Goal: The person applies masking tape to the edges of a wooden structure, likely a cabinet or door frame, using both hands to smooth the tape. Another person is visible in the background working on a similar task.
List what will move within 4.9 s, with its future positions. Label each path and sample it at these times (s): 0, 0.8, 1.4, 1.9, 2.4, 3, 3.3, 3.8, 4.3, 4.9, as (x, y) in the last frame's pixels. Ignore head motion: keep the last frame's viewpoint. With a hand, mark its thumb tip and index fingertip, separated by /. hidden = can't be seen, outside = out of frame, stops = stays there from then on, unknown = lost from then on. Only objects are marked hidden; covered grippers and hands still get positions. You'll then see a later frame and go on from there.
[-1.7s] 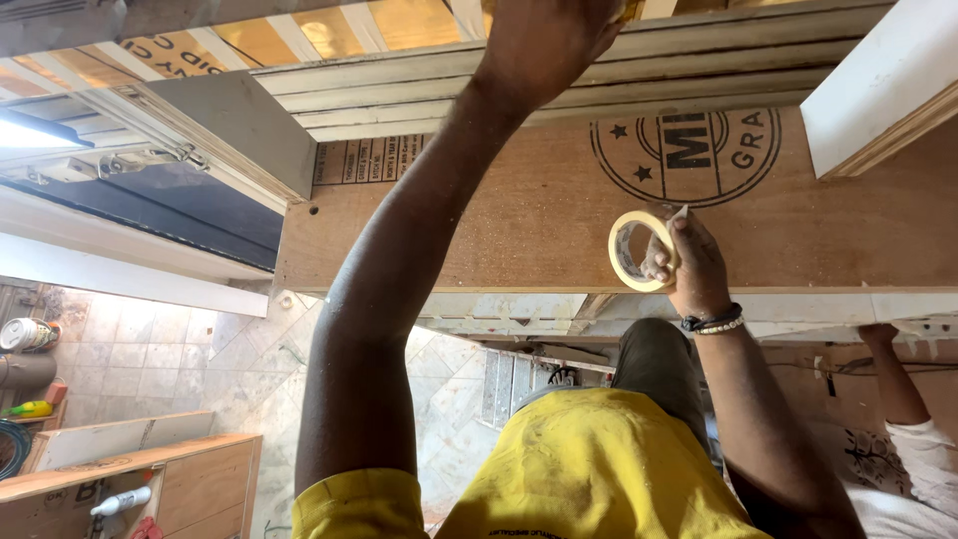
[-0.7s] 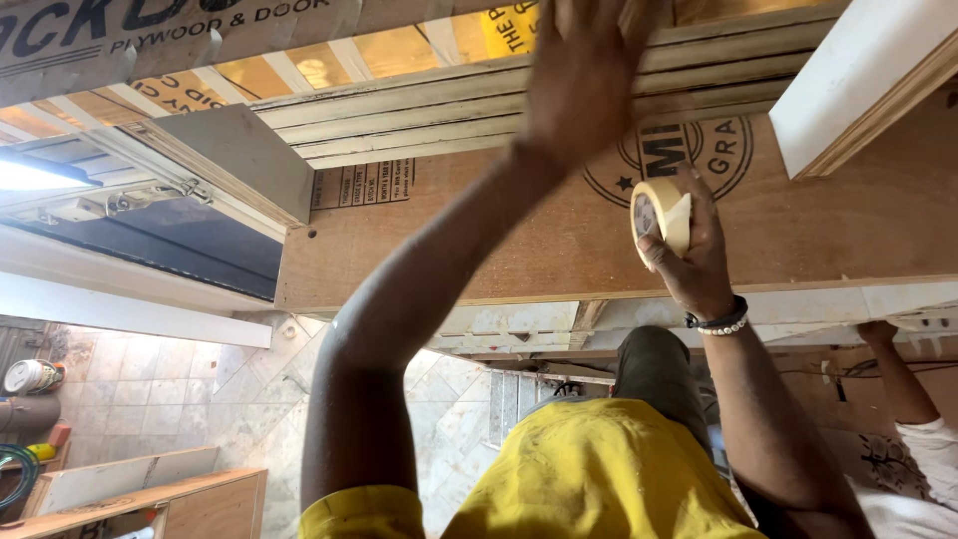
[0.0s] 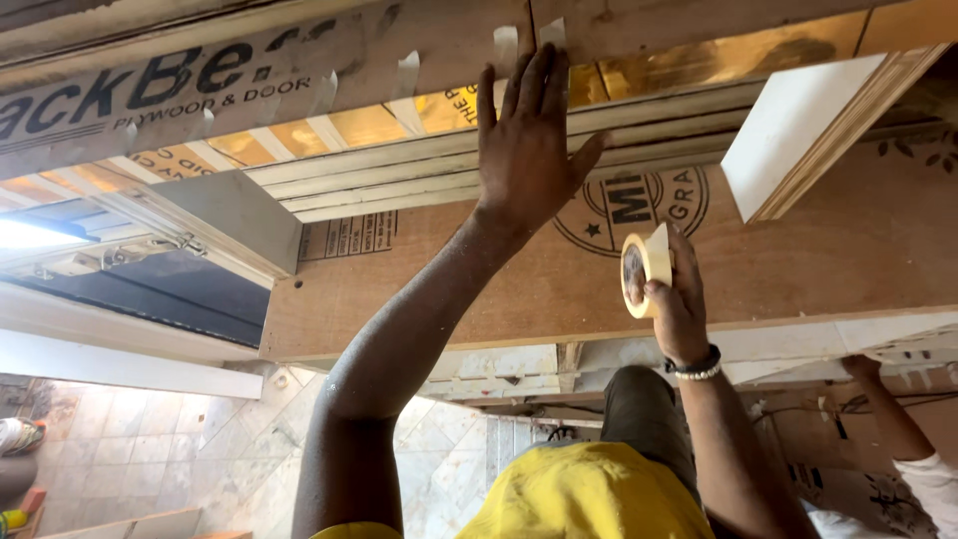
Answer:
masking tape roll: (645, 273) (912, 100) (632, 195) (589, 162) (582, 133) (587, 123) (587, 162) (616, 281) (606, 292) (617, 294)
left hand: (612, 135)/(562, 54) (564, 120)/outside (636, 210)/(625, 169) (619, 73)/(607, 69) (608, 39)/(596, 32) outside (548, 90)/(550, 81) (557, 312)/(559, 310) (552, 320)/(538, 311) (539, 321)/(540, 328)
right hand: (650, 285)/(658, 223) (867, 163)/(926, 114) (619, 234)/(657, 159) (596, 132)/(582, 134) (591, 97)/(578, 116) (595, 87)/(587, 107) (603, 145)/(582, 159) (620, 276)/(607, 247) (592, 308)/(599, 287) (596, 292)/(594, 282)

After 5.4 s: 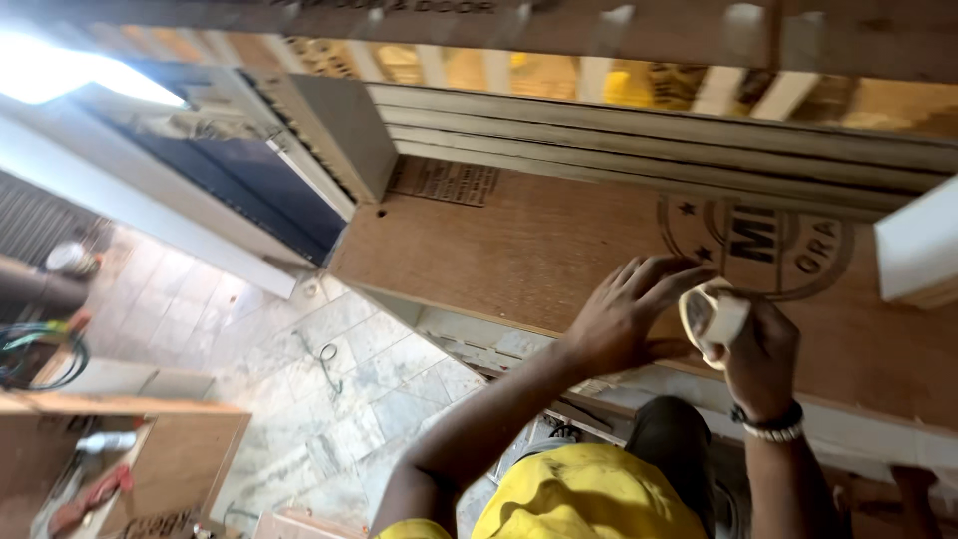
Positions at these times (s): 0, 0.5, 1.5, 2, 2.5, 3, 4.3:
masking tape roll: (713, 320) (769, 237) (775, 159) (787, 141) (756, 160) (727, 178) (880, 318)
left hand: (697, 352)/(700, 275) (823, 207)/(834, 163) (907, 32)/(902, 10) (880, 20)/outside (869, 110)/(915, 46) (867, 86)/(895, 56) (817, 100)/(901, 41)
right hand: (731, 302)/(712, 300) (796, 209)/(761, 203) (806, 118)/(780, 136) (822, 102)/(805, 97) (788, 125)/(780, 115) (785, 144)/(765, 146) (875, 284)/outside

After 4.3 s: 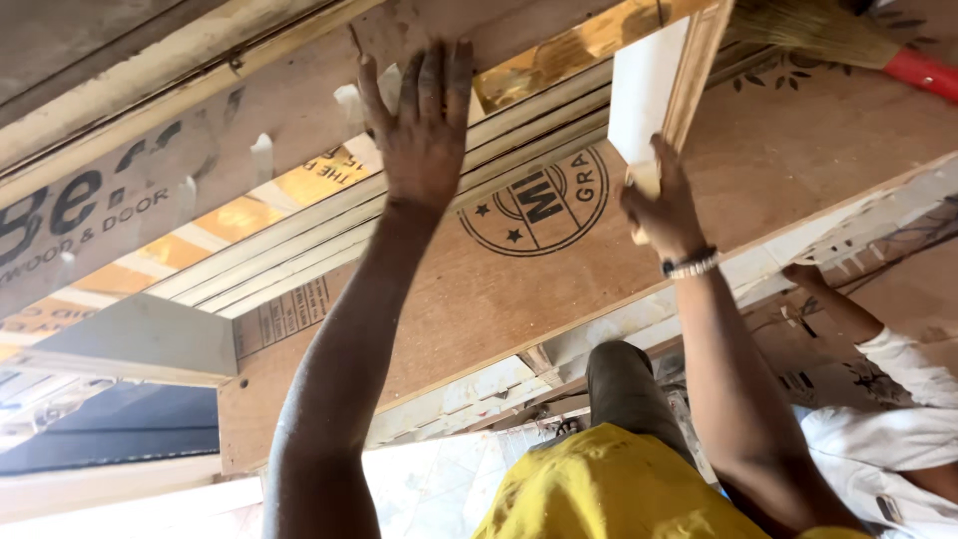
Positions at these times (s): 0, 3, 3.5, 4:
masking tape roll: (641, 205) (629, 289) (656, 313) (669, 313)
right hand: (618, 186)/(647, 126) (624, 263)/(623, 240) (644, 315)/(673, 263) (661, 323)/(671, 271)

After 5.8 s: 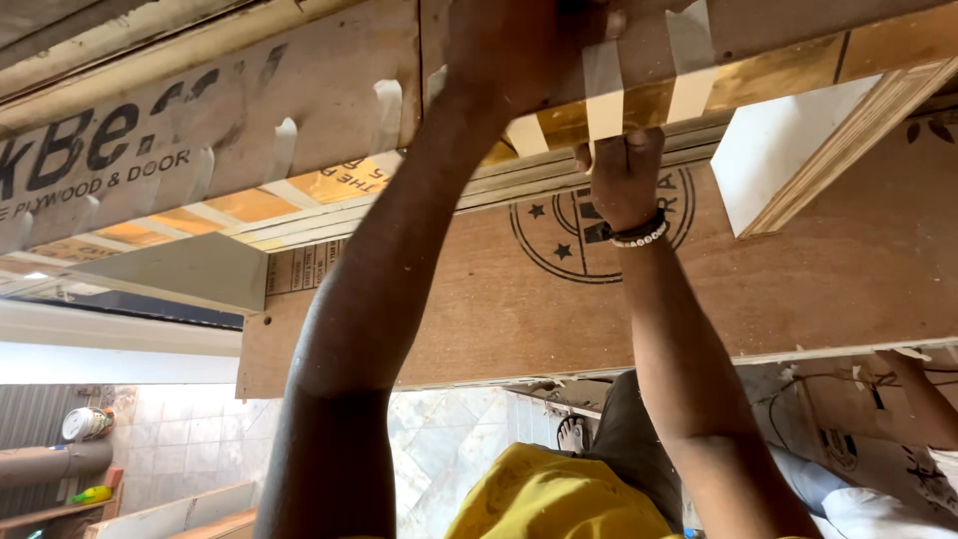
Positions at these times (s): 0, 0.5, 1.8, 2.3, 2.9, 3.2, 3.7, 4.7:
masking tape roll: (593, 156) hidden (781, 445) (789, 411) (827, 338) (823, 346) (791, 356) (752, 185)
left hand: (620, 7)/(589, 8) (641, 123)/(617, 55) unknown
right hand: (603, 111)/(584, 141) (595, 116)/(584, 129) (856, 445)/(826, 436) (823, 404)/(809, 403) (765, 310)/(781, 301) (759, 316)/(777, 309) (747, 348)/(785, 325) (816, 135)/(776, 147)

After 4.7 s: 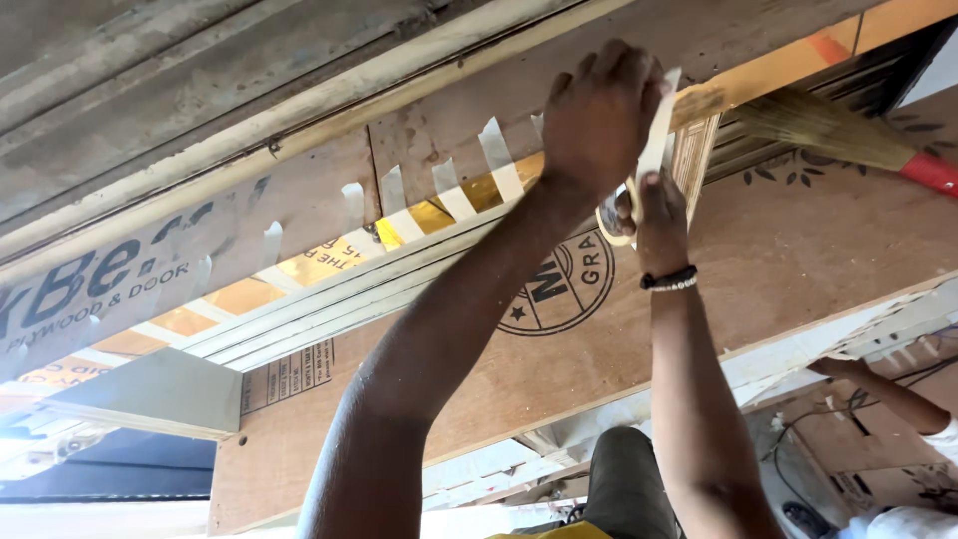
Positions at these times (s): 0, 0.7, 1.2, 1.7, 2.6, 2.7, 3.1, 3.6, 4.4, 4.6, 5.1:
masking tape roll: (623, 213) hidden hidden (629, 275) (735, 174) (724, 163) (718, 139) (718, 159) (719, 185) (746, 250) (723, 168)
left hand: (659, 86)/(639, 84) (639, 118)/(626, 82) (642, 133)/(639, 88) (650, 120)/(652, 72) (790, 62)/(755, 59) (786, 47)/(753, 41) (764, 35)/(724, 16) (748, 89)/(758, 35) unknown
right hand: (650, 173)/(630, 185) (605, 133)/(612, 115) (604, 151)/(616, 123) (657, 251)/(644, 231) (751, 144)/(728, 154) (743, 130)/(723, 143) (731, 99)/(711, 114) (727, 104)/(704, 98) (749, 148)/(731, 165) (779, 223)/(784, 197) (766, 108)/(710, 122)

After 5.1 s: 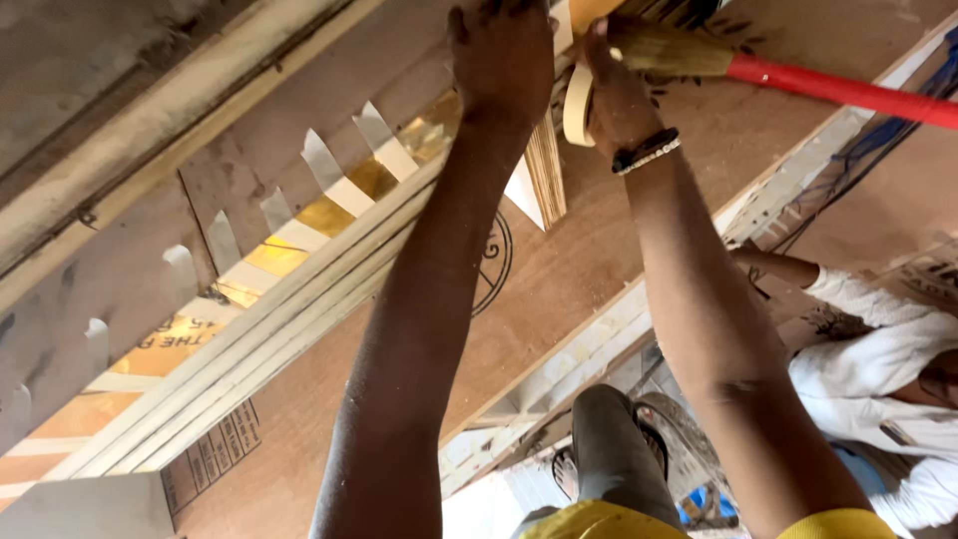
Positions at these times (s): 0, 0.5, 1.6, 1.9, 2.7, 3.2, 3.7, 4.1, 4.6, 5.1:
masking tape roll: (581, 105) (638, 95) hidden hidden (638, 124) (641, 54) (689, 38) (667, 6) (653, 23) (643, 38)
left hand: (551, 30)/outside (655, 135)/(637, 61) outside outside outside outside outside outside outside outside
right hand: (599, 30)/(553, 59) (721, 91)/(652, 33) outside (586, 16)/(576, 12) (646, 84)/(636, 66) (646, 26)/outside (699, 47)/outside outside outside outside

